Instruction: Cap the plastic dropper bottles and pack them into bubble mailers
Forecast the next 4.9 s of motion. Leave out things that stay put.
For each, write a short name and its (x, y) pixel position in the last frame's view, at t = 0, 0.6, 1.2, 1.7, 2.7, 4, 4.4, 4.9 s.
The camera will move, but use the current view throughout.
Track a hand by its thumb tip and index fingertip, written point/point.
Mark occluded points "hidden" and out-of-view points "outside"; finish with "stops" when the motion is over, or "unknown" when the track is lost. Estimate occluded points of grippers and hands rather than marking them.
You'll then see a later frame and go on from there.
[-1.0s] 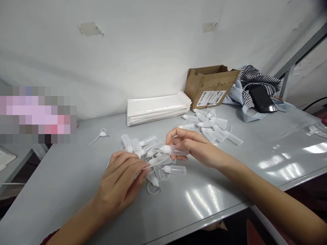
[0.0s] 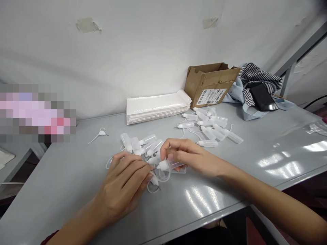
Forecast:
translucent dropper bottle with white tip: (171, 165) (171, 166) (170, 166) (169, 168) (170, 166) (171, 164) (167, 174) (169, 165)
left hand: (147, 172)/(152, 173) (147, 172)/(154, 174) (148, 175)/(154, 178) (148, 177)/(155, 179) (146, 173)/(154, 174) (147, 172)/(158, 172) (150, 177)/(159, 178) (149, 173)/(155, 174)
right hand: (167, 156)/(165, 162) (167, 158)/(164, 162) (166, 164)/(163, 163) (164, 167)/(162, 168) (166, 161)/(165, 164) (166, 158)/(166, 164) (164, 168)/(161, 171) (167, 156)/(164, 160)

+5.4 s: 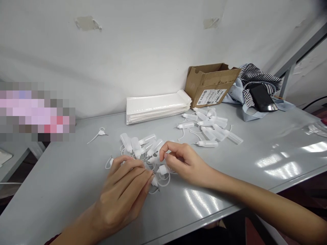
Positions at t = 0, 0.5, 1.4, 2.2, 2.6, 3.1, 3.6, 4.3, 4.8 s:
translucent dropper bottle with white tip: (168, 167) (168, 169) (167, 145) stops
translucent dropper bottle with white tip: (186, 125) (186, 125) (186, 127) (171, 141) (164, 152) (163, 155) (162, 155) (162, 159) (162, 158)
left hand: (147, 176)/(154, 179) (148, 176)/(154, 180) (142, 165)/(138, 179) (144, 162)/(147, 157) (143, 164)/(150, 163) (143, 163)/(150, 160) (142, 163)/(149, 161) (144, 164)/(152, 165) (144, 164)/(151, 162)
right hand: (166, 159)/(163, 164) (164, 163)/(161, 165) (189, 128)/(185, 129) (167, 147)/(166, 138) (166, 154)/(158, 151) (166, 158)/(156, 154) (165, 158)/(156, 154) (170, 155)/(155, 158) (166, 156)/(154, 156)

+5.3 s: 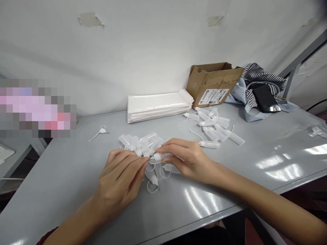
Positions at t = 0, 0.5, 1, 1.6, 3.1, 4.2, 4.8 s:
translucent dropper bottle with white tip: (163, 156) (164, 158) (165, 155) (165, 159) (157, 144) hidden hidden
translucent dropper bottle with white tip: (210, 144) (210, 144) (210, 144) (210, 144) hidden (196, 141) (177, 154)
left hand: (144, 163)/(152, 164) (145, 164)/(150, 165) (146, 164)/(150, 160) (145, 165)/(151, 167) (136, 153)/(137, 160) (135, 153)/(134, 162) (147, 166)/(151, 165)
right hand: (168, 156)/(156, 154) (165, 159)/(157, 157) (162, 162)/(158, 153) (163, 163)/(156, 157) (170, 150)/(168, 143) (194, 146)/(190, 145) (175, 151)/(170, 151)

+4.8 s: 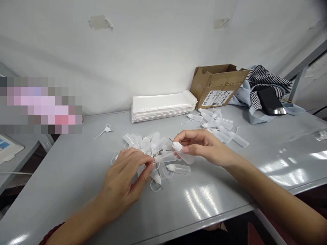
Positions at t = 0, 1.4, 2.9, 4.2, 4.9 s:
translucent dropper bottle with white tip: (183, 152) (175, 163) (175, 165) (177, 165) (177, 166)
left hand: (152, 165)/(156, 164) (151, 165)/(157, 166) (152, 165)/(156, 166) (153, 175)/(162, 175) (153, 173)/(161, 175)
right hand: (180, 150)/(175, 150) (169, 163)/(167, 162) (170, 161)/(164, 162) (165, 169)/(167, 168) (165, 170)/(168, 169)

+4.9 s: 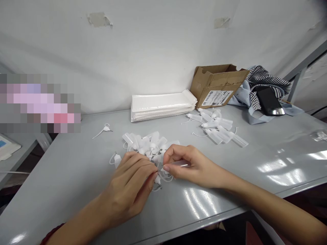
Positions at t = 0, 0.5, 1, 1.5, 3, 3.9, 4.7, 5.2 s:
translucent dropper bottle with white tip: (176, 166) (176, 169) (174, 162) (162, 149) hidden hidden hidden hidden
translucent dropper bottle with white tip: (195, 118) (195, 118) (195, 118) (195, 118) (172, 152) (180, 149) (174, 165) (174, 164)
left hand: (152, 173)/(160, 175) (153, 175)/(163, 179) (151, 170)/(158, 172) (147, 158)/(145, 162) (147, 157)/(147, 144) (149, 161)/(154, 159) (149, 162)/(155, 162) (149, 163)/(155, 162)
right hand: (164, 169)/(167, 169) (164, 176)/(167, 173) (165, 169)/(167, 164) (195, 122)/(190, 117) (169, 156)/(162, 146) (175, 152)/(167, 142) (169, 170)/(157, 162) (169, 168)/(157, 161)

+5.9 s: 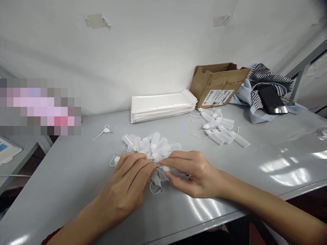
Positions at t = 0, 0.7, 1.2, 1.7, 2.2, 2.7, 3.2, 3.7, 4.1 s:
translucent dropper bottle with white tip: (175, 170) (179, 169) (180, 174) (180, 175) (180, 171) (179, 174) (175, 163) (161, 144) (161, 144)
left hand: (148, 170)/(157, 169) (150, 169)/(155, 168) (151, 174)/(160, 176) (150, 176)/(160, 178) (152, 173)/(158, 172) (154, 176)/(162, 177) (151, 171)/(156, 173) (144, 157)/(144, 155) (143, 158)/(144, 156)
right hand: (169, 174)/(160, 172) (171, 172)/(161, 167) (173, 178)/(164, 178) (173, 179)/(164, 183) (173, 174)/(163, 174) (171, 178)/(163, 179) (169, 167)/(164, 161) (215, 125)/(206, 123) (208, 126)/(200, 122)

